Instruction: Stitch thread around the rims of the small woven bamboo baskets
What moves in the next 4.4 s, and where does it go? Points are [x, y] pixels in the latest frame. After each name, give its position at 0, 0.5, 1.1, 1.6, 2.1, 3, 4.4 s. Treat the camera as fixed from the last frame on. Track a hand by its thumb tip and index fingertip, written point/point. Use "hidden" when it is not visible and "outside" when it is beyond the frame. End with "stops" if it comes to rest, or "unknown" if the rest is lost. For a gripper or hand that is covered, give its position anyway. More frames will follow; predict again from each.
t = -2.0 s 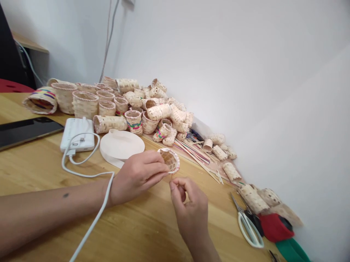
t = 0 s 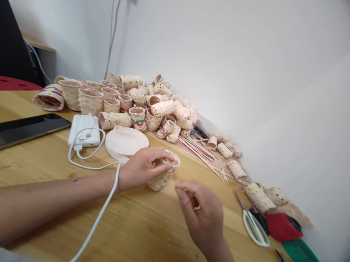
small woven bamboo basket: [163, 173] [165, 193] [164, 193] [163, 195] [163, 195] [162, 195] [169, 163]
needle with red thread: [176, 180] [187, 184] [181, 186] [179, 189] [183, 183] [177, 175] [173, 174]
left hand: [171, 165]/[175, 162] [175, 180]/[175, 187] [177, 182]/[174, 190] [176, 184]/[173, 191] [175, 184]/[174, 190] [175, 175]/[175, 181] [172, 170]/[177, 169]
right hand: [179, 191]/[175, 188] [197, 181]/[189, 179] [192, 183]/[180, 185] [189, 183]/[178, 190] [186, 181]/[184, 178] [180, 180]/[173, 182] [176, 181]/[171, 183]

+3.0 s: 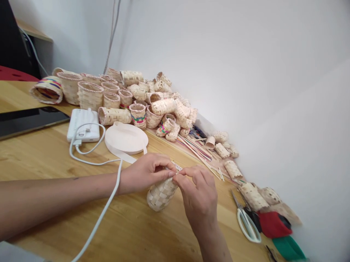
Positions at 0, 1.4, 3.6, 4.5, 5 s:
small woven bamboo basket: [162, 191] [170, 161] [142, 228] [135, 237] [170, 257]
needle with red thread: [177, 173] [173, 172] [186, 180] [180, 186] [177, 187]
left hand: [176, 173]/[175, 179] [172, 168]/[177, 167] [175, 194]/[171, 202] [173, 203]/[157, 205] [173, 167]/[177, 156]
right hand: [180, 178]/[173, 180] [176, 179]/[171, 180] [210, 166]/[209, 162] [195, 168]/[194, 168] [186, 173]/[183, 172]

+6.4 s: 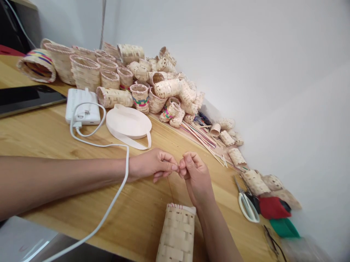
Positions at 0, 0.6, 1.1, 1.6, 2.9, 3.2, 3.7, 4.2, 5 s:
small woven bamboo basket: [177, 235] [177, 235] [177, 235] [177, 235] [180, 202] [170, 175] [172, 176] [171, 174] [166, 177]
needle with red thread: [176, 173] [175, 171] [176, 174] [185, 172] [215, 178] [189, 182] [189, 180] [192, 178] [188, 176]
left hand: [185, 169]/[176, 175] [182, 168]/[173, 173] [180, 171]/[173, 177] [183, 200]/[178, 203] [185, 183]/[186, 187] [184, 169]/[187, 166] [181, 166]/[181, 169] [180, 161]/[182, 165] [182, 166]/[178, 172]
right hand: [187, 154]/[184, 158] [184, 155]/[183, 160] [188, 156]/[188, 163] [202, 153]/[201, 157] [285, 164]/[275, 164] [193, 172]/[191, 164] [189, 171]/[188, 172] [195, 167]/[189, 164] [198, 165]/[190, 167]

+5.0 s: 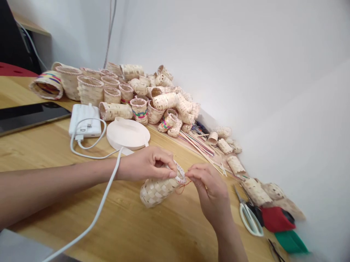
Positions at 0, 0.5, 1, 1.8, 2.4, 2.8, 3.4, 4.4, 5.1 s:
small woven bamboo basket: [161, 187] [160, 187] [161, 188] [161, 188] [161, 185] [161, 193] [176, 153] [178, 158] [171, 156]
needle with red thread: [183, 186] [181, 186] [179, 190] [181, 184] [185, 170] [179, 174] [181, 172] [183, 174] [177, 166]
left hand: [177, 175]/[174, 181] [177, 176]/[174, 182] [177, 178]/[174, 186] [177, 177]/[177, 182] [176, 166]/[175, 170] [177, 170]/[177, 176] [173, 163]/[174, 164] [174, 166]/[173, 169] [172, 158]/[178, 157]
right hand: [193, 174]/[185, 176] [192, 175]/[184, 178] [188, 176]/[181, 180] [188, 174]/[185, 174] [190, 171]/[183, 168] [181, 178]/[175, 181] [191, 164]/[190, 160] [193, 163]/[191, 169] [180, 170]/[180, 163]

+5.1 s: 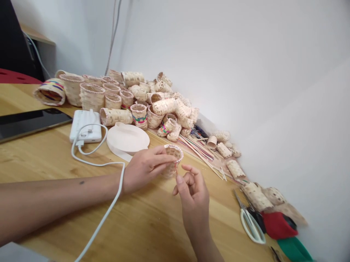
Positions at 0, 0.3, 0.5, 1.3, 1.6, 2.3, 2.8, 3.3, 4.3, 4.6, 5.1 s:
small woven bamboo basket: [171, 162] [170, 161] [170, 161] [170, 174] [172, 184] [169, 185] [164, 187] [164, 190] stops
needle with red thread: [176, 171] [175, 169] [174, 171] [178, 186] [200, 169] [183, 181] [186, 184] [182, 185] [181, 187] [179, 188] [179, 195]
left hand: [172, 163]/[178, 162] [171, 161]/[177, 160] [171, 162]/[178, 160] [173, 165]/[174, 158] [174, 172]/[176, 176] [175, 177]/[179, 178] [175, 177]/[177, 181] [177, 181]/[177, 186] [177, 183]/[177, 190] stops
right hand: [180, 175]/[180, 168] [176, 172]/[174, 173] [174, 174]/[173, 174] [179, 193]/[177, 194] [214, 168]/[210, 166] [185, 180]/[182, 184] [201, 177]/[198, 167] [192, 181]/[181, 180] [193, 181]/[179, 186] [187, 185]/[177, 190] [187, 182]/[184, 184]

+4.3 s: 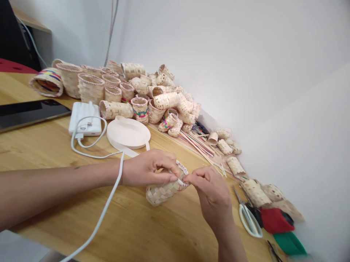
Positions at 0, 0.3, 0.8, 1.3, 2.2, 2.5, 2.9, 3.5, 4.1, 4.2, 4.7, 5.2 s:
small woven bamboo basket: [165, 187] [164, 188] [164, 188] [164, 187] [177, 155] [177, 156] [172, 164] [171, 162] [168, 166] [167, 175] [172, 203] [169, 194]
needle with red thread: [183, 182] [181, 183] [180, 190] [178, 171] [180, 172] [179, 174] [181, 166] [181, 165] [170, 178] [179, 178] [194, 180] [192, 171]
left hand: [179, 179]/[179, 185] [181, 182]/[177, 188] [179, 180]/[178, 186] [179, 171]/[182, 176] [175, 164]/[181, 165] [175, 165]/[181, 167] [177, 162]/[183, 162] [176, 159]/[182, 158] [174, 160]/[180, 155] [176, 165]/[178, 160] [188, 193]/[182, 202] [184, 180]/[179, 190]
right hand: [195, 177]/[181, 181] [189, 180]/[179, 185] [188, 178]/[185, 180] [182, 176]/[177, 175] [187, 166]/[184, 163] [183, 167]/[181, 172] [182, 172]/[182, 170] [178, 172]/[176, 175] [169, 188]/[166, 191] [181, 188]/[178, 190] [202, 172]/[199, 174] [202, 174]/[201, 171]

